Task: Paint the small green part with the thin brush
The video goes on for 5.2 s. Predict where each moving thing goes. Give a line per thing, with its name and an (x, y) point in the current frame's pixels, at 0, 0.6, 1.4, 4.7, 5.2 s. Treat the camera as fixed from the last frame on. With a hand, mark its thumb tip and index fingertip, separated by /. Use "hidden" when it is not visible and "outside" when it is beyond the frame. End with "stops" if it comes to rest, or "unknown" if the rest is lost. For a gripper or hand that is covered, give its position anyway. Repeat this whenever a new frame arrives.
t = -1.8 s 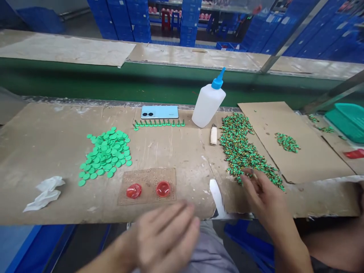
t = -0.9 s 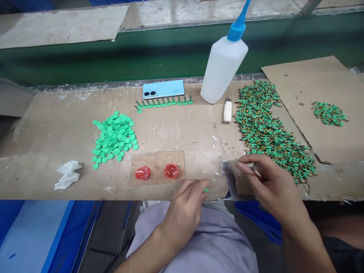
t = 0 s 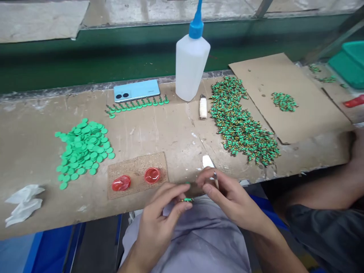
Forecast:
thin wooden-handled brush: (216, 179) (243, 162) (245, 170) (277, 255) (281, 251)
small green and gold figure: (187, 200) (186, 176) (190, 170) stops
left hand: (189, 200)/(192, 193) (182, 180)/(197, 171) (228, 205)/(234, 205) (224, 235)/(225, 229) (222, 235)/(221, 226)
right hand: (201, 188)/(196, 186) (246, 174)/(232, 183) (296, 222)/(241, 196) (227, 209)/(244, 222) (239, 98)/(251, 104)

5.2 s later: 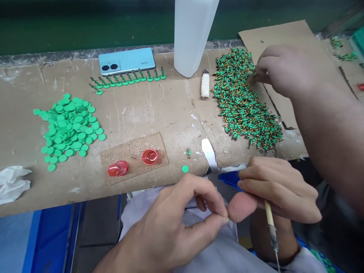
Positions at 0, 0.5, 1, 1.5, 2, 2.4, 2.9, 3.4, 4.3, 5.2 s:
thin wooden-handled brush: (271, 227) (269, 225) (265, 222) (269, 220) (258, 215) (270, 211) (268, 225) (261, 222) (265, 231) (256, 224)
left hand: (220, 216)/(221, 209) (235, 224)/(228, 227) (226, 215)/(225, 223) (234, 227)/(227, 224) (222, 219)/(215, 221) (223, 218)/(199, 217) (233, 223)/(213, 214) (200, 208)/(202, 229) (228, 211)/(202, 201) (212, 202)/(190, 220)

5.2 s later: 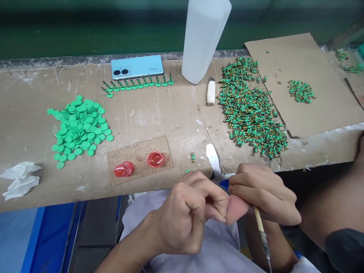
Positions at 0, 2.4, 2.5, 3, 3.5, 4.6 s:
thin wooden-handled brush: (262, 232) hidden (261, 260) outside outside outside
left hand: (218, 207)/(197, 224) (262, 179)/(235, 149) (238, 244)/(212, 200) outside (191, 232)/(174, 259) (173, 235)/(157, 228)
right hand: (234, 205)/(228, 198) (244, 176)/(243, 161) (223, 246)/(211, 202) (218, 269)/(209, 227) (210, 240)/(212, 215) (204, 227)/(210, 201)

